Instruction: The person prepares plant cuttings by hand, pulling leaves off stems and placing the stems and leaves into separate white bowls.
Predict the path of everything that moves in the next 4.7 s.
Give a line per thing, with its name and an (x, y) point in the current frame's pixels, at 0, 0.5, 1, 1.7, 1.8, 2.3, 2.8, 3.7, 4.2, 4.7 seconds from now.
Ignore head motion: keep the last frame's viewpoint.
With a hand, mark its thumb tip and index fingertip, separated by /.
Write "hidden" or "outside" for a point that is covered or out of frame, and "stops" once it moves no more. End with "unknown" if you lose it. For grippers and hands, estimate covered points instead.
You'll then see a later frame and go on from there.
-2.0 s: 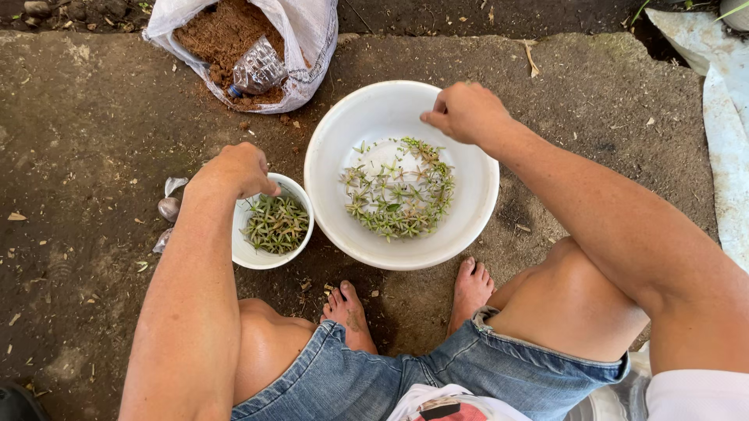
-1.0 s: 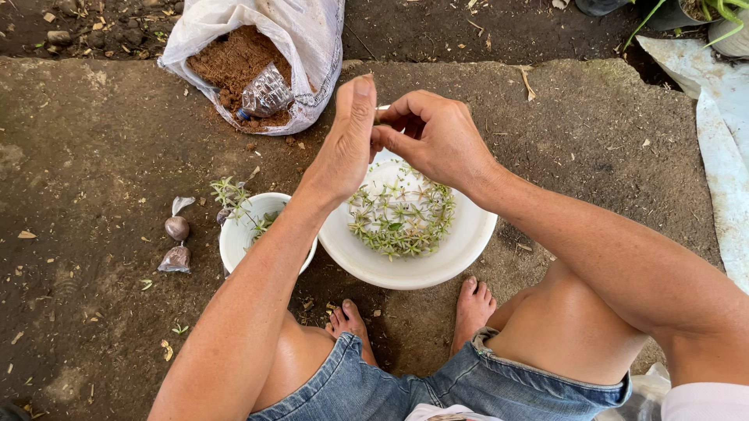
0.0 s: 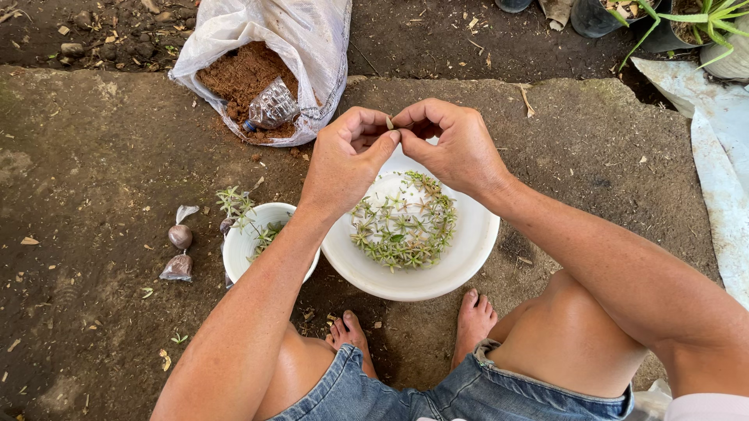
left hand: (396, 135)/(394, 128) (389, 127)/(389, 124) (391, 126)/(385, 125) (391, 122)/(385, 122) (392, 123)/(385, 123) (393, 122)/(386, 122) (394, 123)/(386, 123) (388, 122)/(379, 118) (395, 134)/(385, 127) (389, 120)/(384, 113)
right hand: (401, 135)/(400, 124) (402, 128)/(401, 120) (407, 123)/(404, 119) (404, 120)/(402, 111) (404, 119)/(401, 111) (407, 117)/(405, 109) (409, 119)/(405, 113) (402, 125)/(400, 118) (409, 131)/(405, 125) (404, 127)/(401, 117)

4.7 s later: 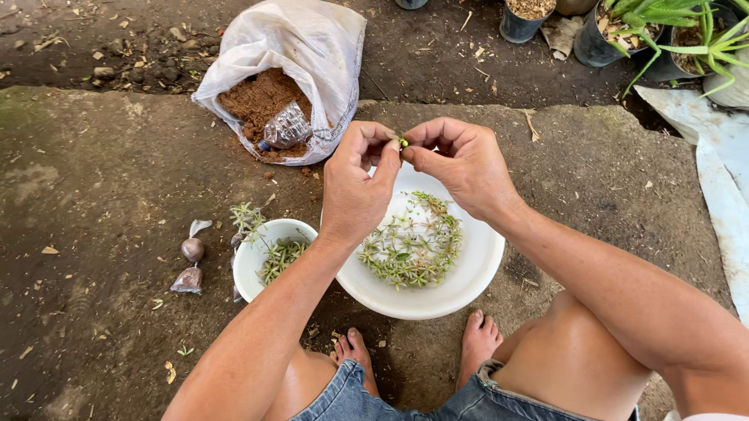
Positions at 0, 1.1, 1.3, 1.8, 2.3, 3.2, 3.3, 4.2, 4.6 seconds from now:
small green leafy cutting: (401, 143) (404, 146) (407, 149) (392, 162) hidden hidden hidden hidden hidden
long leafy branching stem: hidden hidden hidden hidden hidden (383, 268) (383, 268) (372, 244) (376, 208)
left hand: (395, 145)/(391, 138) (399, 151)/(398, 147) (399, 152)/(398, 147) (385, 157)/(380, 157) (275, 237)/(279, 227) (311, 227)/(312, 218) (309, 225)/(312, 218) (339, 237)/(349, 208) (393, 207)/(387, 187)
right hand: (410, 151)/(407, 142) (410, 158)/(408, 150) (413, 156)/(410, 149) (419, 144)/(416, 146) (445, 187)/(456, 185) (407, 253)/(411, 249) (395, 253)/(405, 250) (385, 227)/(382, 225) (405, 184)/(399, 180)

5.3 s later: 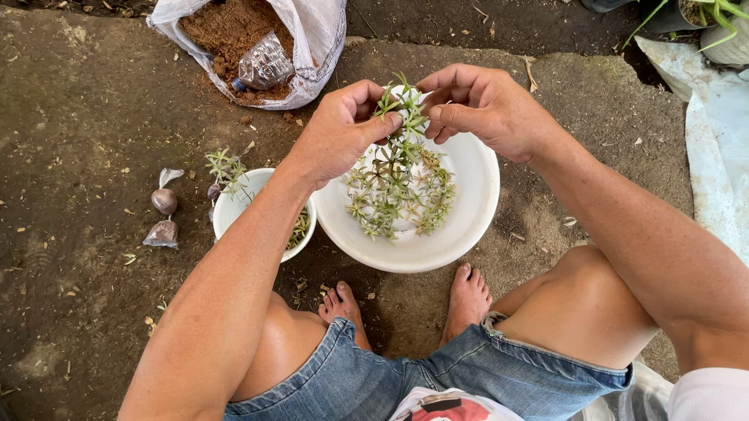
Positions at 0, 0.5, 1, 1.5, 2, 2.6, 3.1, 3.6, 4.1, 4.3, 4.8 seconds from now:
long leafy branching stem: (400, 134) (365, 137) (336, 145) (334, 164) (373, 196) stops
small green leafy cutting: hidden hidden hidden hidden (384, 137) (412, 85) (409, 85) (416, 78) (416, 72) (418, 74) (416, 80)
left hand: (399, 119)/(401, 109) (362, 114)/(353, 112) (333, 131)/(323, 122) (339, 159)/(326, 159) (368, 148)/(360, 127) (419, 108)/(413, 89) (404, 92)/(403, 86) (406, 84)/(401, 91) (409, 80)/(404, 82) (409, 83)/(402, 83) (409, 89)/(402, 83)
right hand: (435, 114)/(422, 92) (418, 167)/(416, 157) (376, 178)/(371, 176) (369, 184)/(367, 179) (390, 133)/(389, 134) (422, 91)/(423, 79) (423, 92)/(424, 83) (429, 80)/(433, 71) (428, 89)/(424, 69) (427, 93)/(423, 70) (426, 89)/(421, 78)

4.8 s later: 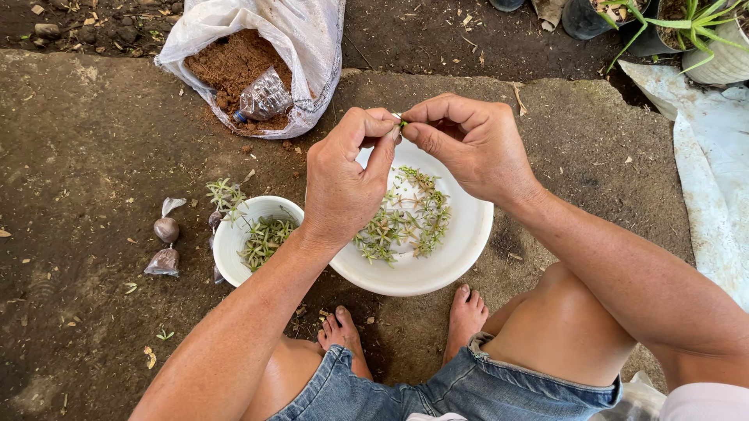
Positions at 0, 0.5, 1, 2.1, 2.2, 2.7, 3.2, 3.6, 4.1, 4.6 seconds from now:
small green leafy cutting: (401, 124) (349, 162) hidden hidden hidden hidden hidden hidden hidden hidden
small green leafy cutting: hidden hidden hidden hidden hidden hidden (368, 202) (381, 169) (389, 134) (396, 136)
left hand: (395, 134)/(388, 129) (339, 160)/(338, 155) (251, 222)/(253, 209) (325, 211)/(323, 190) (328, 212)/(326, 191) (347, 230)/(348, 202) (364, 213)/(359, 207) (363, 219)/(361, 204) (387, 166)/(374, 121) (398, 153)/(391, 133)
right hand: (411, 132)/(407, 121) (402, 144)/(403, 143) (405, 171)/(410, 166) (392, 246)/(387, 234) (390, 243)/(384, 232) (378, 231)/(377, 226) (378, 202)/(371, 198) (387, 168)/(382, 162) (401, 141)/(395, 130) (408, 139)/(402, 132)

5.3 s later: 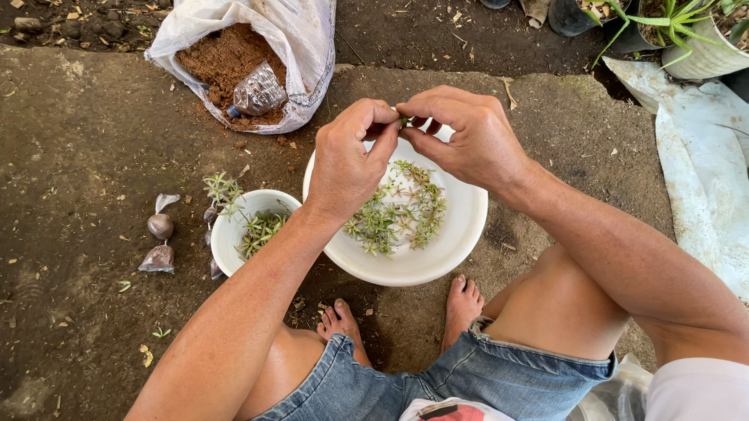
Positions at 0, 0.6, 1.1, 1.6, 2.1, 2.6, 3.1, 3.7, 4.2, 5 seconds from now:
small green leafy cutting: (403, 120) (401, 115) (404, 119) (409, 120) (405, 114) (402, 116) (402, 123) (310, 206) hidden hidden
left hand: (396, 126)/(395, 120) (399, 130)/(397, 124) (402, 129)/(392, 127) (404, 131)/(398, 129) (400, 125)/(395, 125) (397, 126)/(392, 124) (398, 132)/(389, 129) (297, 206)/(305, 201) (280, 212)/(287, 207) (325, 205)/(321, 188)
right hand: (408, 134)/(400, 109) (416, 128)/(404, 114) (413, 123)/(409, 110) (412, 119)/(419, 109) (417, 114)/(414, 109) (412, 122)/(407, 112) (412, 121)/(404, 122) (417, 178)/(419, 177) (417, 215)/(417, 216) (430, 230)/(422, 229)

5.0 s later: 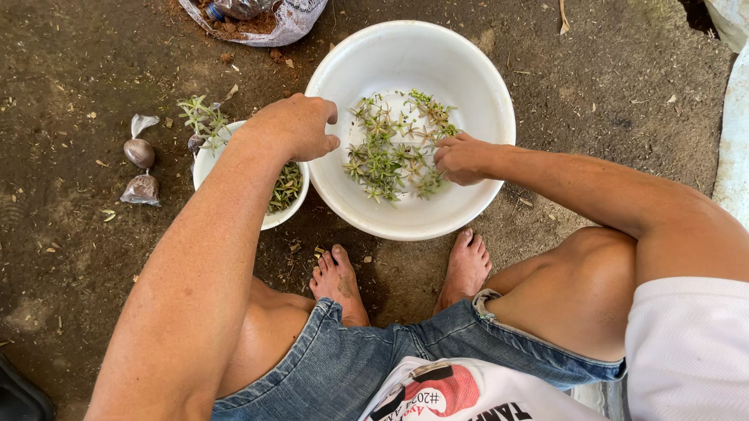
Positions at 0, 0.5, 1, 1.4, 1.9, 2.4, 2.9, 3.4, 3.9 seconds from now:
forked leafy sprig: (433, 158) (408, 145) (420, 83) (448, 88) (411, 90) (381, 83) (405, 159) stops
small green leafy cutting: hidden hidden hidden hidden hidden (415, 88) (437, 75) (448, 71) (445, 68)
left hand: (333, 145)/(329, 123) (392, 158)/(368, 100) (415, 73)/(398, 21) (447, 72)/(431, 7) (420, 81)/(404, 19) (387, 73)/(366, 19) (400, 109)/(392, 74) (442, 77)/(441, 70) (432, 67)/(435, 63)
right hand: (451, 176)/(441, 173) (423, 138)/(423, 132) (436, 72)/(450, 56) (460, 73)/(478, 35) (435, 84)/(448, 54) (421, 92)/(442, 47) (450, 89)/(466, 48) (454, 94)/(465, 75) (456, 101)/(465, 60)

